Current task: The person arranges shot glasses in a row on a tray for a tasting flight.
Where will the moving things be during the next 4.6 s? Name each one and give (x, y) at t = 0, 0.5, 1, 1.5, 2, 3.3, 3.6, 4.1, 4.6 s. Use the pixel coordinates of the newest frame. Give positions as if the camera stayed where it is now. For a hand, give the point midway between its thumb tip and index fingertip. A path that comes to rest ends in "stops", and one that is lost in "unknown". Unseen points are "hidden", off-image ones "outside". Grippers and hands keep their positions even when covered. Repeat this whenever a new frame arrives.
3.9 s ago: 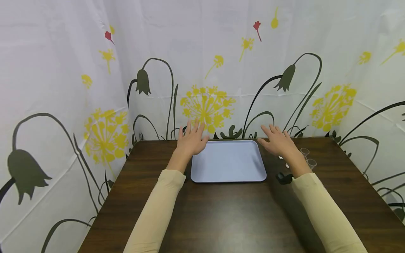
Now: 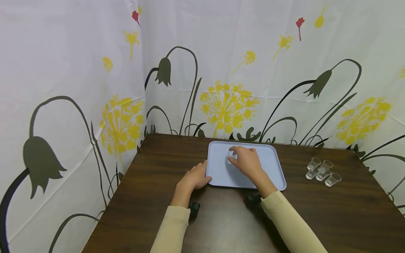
clear shot glass: (232, 156) (223, 156) stops
clear shot glass: (312, 173) (312, 173) (312, 173) (312, 173) (312, 173) (312, 173) (311, 173) (309, 171) (297, 162)
right hand: (221, 154) (212, 153) (215, 153) (235, 155) (268, 157) (304, 168) (304, 169) (301, 167) (287, 161)

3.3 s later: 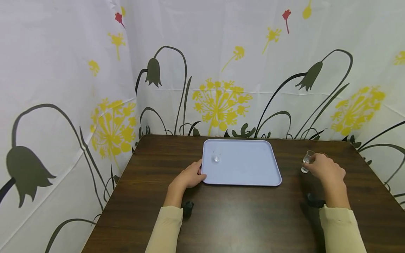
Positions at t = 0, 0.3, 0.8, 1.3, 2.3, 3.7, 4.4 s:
clear shot glass: (306, 167) (306, 167) (303, 165) (291, 157) (249, 154) (227, 156) (225, 156)
right hand: (299, 163) (299, 164) (296, 161) (281, 156) (241, 152) (219, 154) (217, 154)

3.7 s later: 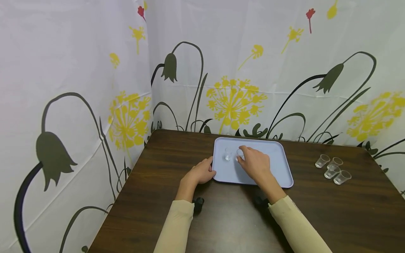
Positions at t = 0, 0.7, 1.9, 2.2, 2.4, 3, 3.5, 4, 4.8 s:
right hand: (231, 152) (229, 152) (236, 151) (253, 150) (267, 150) (302, 155) (333, 165) (334, 172) (332, 173)

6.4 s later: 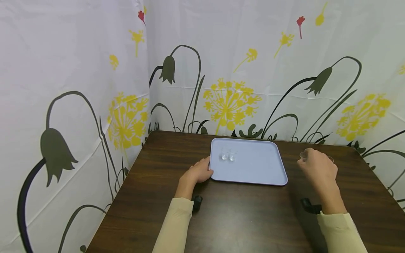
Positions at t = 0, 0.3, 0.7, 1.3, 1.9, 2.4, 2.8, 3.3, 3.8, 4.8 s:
clear shot glass: (304, 157) (291, 157) (271, 156) (253, 154) (243, 154) (241, 155) stops
right hand: (292, 158) (281, 157) (263, 155) (244, 151) (235, 152) (233, 152) (233, 152) (233, 151) (243, 152) (294, 150)

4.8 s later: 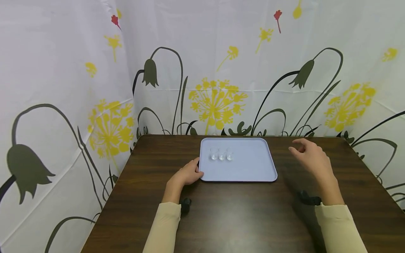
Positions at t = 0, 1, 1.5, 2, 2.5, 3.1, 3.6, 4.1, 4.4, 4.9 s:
clear shot glass: hidden (310, 162) (309, 162) (309, 161) (310, 161) (293, 154) (275, 154) (260, 153) (255, 153) (247, 153)
right hand: (282, 146) (304, 156) (303, 157) (303, 157) (301, 156) (282, 153) (264, 154) (249, 152) (245, 150) (237, 150)

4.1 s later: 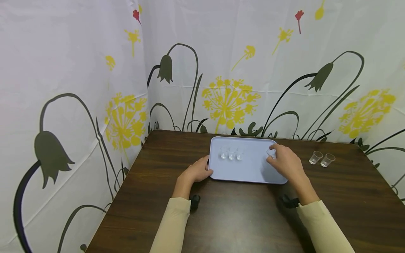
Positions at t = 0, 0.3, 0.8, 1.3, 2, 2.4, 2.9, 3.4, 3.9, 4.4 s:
clear shot glass: (271, 155) (267, 154) (258, 154) (251, 154) (248, 155) stops
right hand: (260, 153) (255, 151) (248, 150) (242, 152) (240, 151) (240, 151) (249, 153) (278, 149) (303, 148) (302, 151)

